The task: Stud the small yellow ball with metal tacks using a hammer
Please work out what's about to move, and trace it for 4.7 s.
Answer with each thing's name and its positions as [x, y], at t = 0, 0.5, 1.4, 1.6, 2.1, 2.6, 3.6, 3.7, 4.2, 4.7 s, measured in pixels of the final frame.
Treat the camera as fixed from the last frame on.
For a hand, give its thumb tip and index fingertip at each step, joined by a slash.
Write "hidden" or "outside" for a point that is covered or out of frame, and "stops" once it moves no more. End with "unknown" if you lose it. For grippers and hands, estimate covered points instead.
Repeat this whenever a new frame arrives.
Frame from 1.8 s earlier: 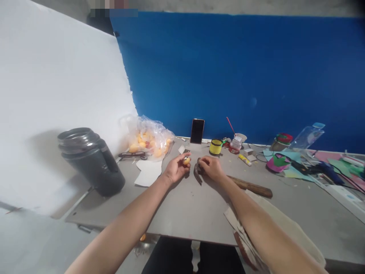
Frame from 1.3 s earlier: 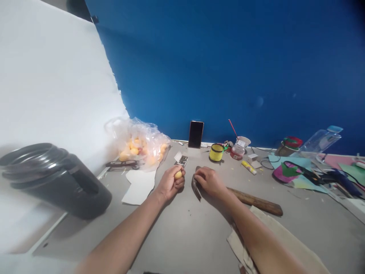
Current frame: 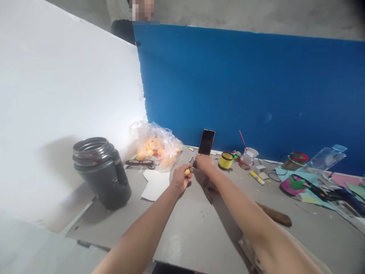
small yellow ball studded with tacks: [187, 172] [187, 172] [202, 174] stops
left hand: [191, 165]/[190, 166] [192, 164]/[190, 167] [209, 179]/[205, 169] stops
right hand: [196, 164]/[197, 161] [197, 161]/[196, 163] [214, 176]/[214, 179] stops

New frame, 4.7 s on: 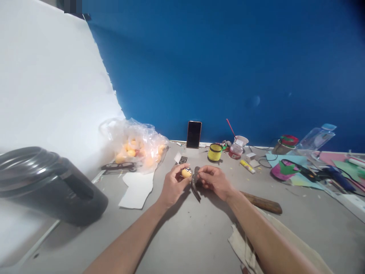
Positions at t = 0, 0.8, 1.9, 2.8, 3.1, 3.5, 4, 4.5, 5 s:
right hand: [198, 173]/[199, 174] [199, 173]/[200, 173] [198, 174]/[199, 174] [199, 173]/[200, 174] [199, 174]/[200, 174] [205, 168]/[208, 169] [211, 166]/[213, 167] [196, 177]/[197, 178] [196, 177]/[197, 177]

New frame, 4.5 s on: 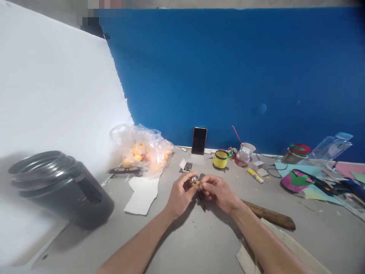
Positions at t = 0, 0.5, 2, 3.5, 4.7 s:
left hand: [199, 185]/[198, 174] [201, 186]/[200, 177] [201, 189]/[201, 179] [203, 187]/[203, 179] [203, 190]/[203, 180]

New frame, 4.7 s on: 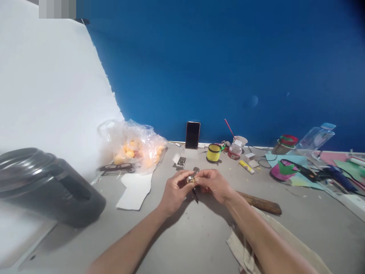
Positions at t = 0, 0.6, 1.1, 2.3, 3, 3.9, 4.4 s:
right hand: [194, 181]/[196, 182] [197, 181]/[197, 184] [198, 181]/[198, 185] [196, 180]/[200, 181] [195, 178]/[197, 179] [196, 177]/[194, 176] [193, 181]/[190, 176]

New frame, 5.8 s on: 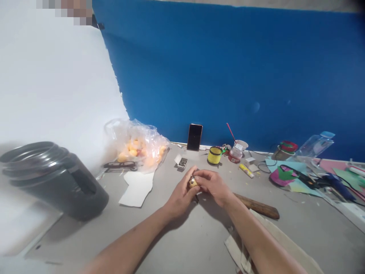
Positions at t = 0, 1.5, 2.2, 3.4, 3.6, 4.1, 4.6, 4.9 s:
small yellow ball studded with tacks: [193, 182] [192, 174] [194, 177] [183, 171] [179, 169] [184, 176] [186, 178] [185, 178]
claw hammer with wooden handle: [234, 199] [234, 199] [234, 199] [234, 199] [234, 196] [230, 188] stops
left hand: [200, 187]/[196, 167] [194, 178]/[195, 169] [195, 181]/[197, 171] [185, 170]/[183, 163] [184, 174]/[181, 163] [189, 180]/[190, 171] stops
right hand: [194, 177]/[192, 177] [194, 176]/[193, 173] [195, 179]/[193, 176] [203, 192]/[203, 183] [205, 187]/[205, 186] [200, 180]/[199, 176] [202, 176]/[202, 172] [201, 178]/[202, 174]

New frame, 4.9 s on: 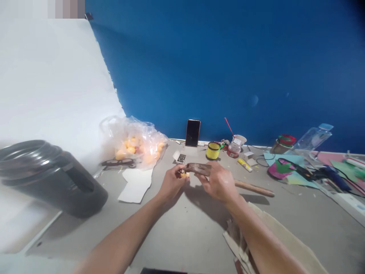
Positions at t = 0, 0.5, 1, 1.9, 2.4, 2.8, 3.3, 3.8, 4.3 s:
small yellow ball studded with tacks: [184, 174] [183, 172] [183, 168] [181, 169] [180, 169] [176, 171] [173, 173] hidden hidden
claw hammer with wooden handle: [231, 182] [230, 183] [238, 184] [238, 188] stops
left hand: [190, 178]/[189, 169] [188, 178]/[188, 169] [189, 174]/[186, 163] [183, 175]/[184, 163] [182, 171]/[183, 162] [178, 166]/[180, 164] [177, 163]/[177, 168] [184, 159]/[184, 161] [184, 160]/[181, 160]
right hand: [200, 174]/[201, 170] [200, 171]/[200, 167] [209, 170]/[208, 167] [209, 173]/[208, 172] [208, 175]/[207, 174] [204, 179]/[206, 176] stops

